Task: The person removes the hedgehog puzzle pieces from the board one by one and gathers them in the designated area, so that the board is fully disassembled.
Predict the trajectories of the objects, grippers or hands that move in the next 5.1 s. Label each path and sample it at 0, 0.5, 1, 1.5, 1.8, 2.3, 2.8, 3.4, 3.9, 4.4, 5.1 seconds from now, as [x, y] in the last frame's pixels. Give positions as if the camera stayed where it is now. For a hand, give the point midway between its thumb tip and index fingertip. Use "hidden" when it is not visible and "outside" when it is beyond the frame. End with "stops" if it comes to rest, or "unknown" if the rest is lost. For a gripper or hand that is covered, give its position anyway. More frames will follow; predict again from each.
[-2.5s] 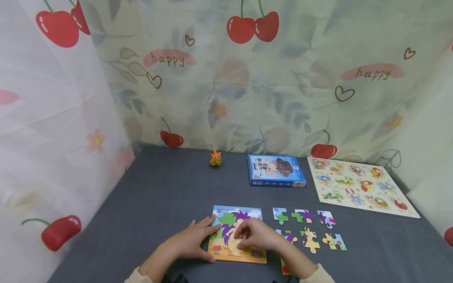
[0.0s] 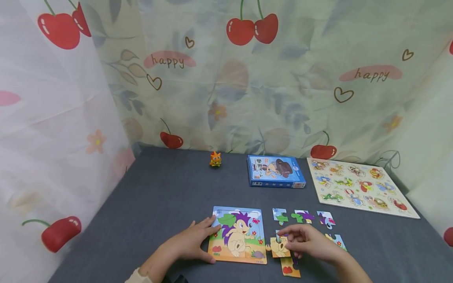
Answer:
cream hedgehog-belly puzzle piece: [280, 248] [296, 250] [309, 257] [318, 264] [317, 267] stops
right hand: [278, 236] [296, 239] [310, 247] [319, 254] [319, 258] [320, 261] [319, 263] [295, 239] [266, 229] [253, 238] [254, 235]

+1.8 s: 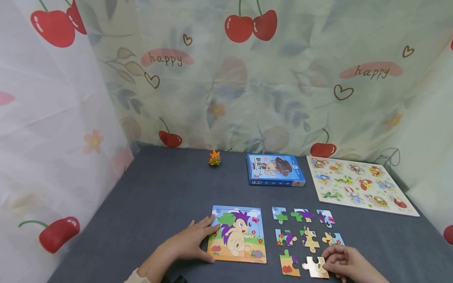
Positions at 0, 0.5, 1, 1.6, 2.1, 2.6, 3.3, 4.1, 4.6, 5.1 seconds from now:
corner puzzle piece with purple fruit: [256, 252] [256, 252] [256, 252] [256, 252] [256, 252] [256, 252] [255, 248] [303, 250] [333, 259] [348, 271]
right hand: [318, 257] [320, 260] [319, 262] [295, 239] [266, 229] [253, 237] [253, 235] [298, 233] [328, 242] [340, 255]

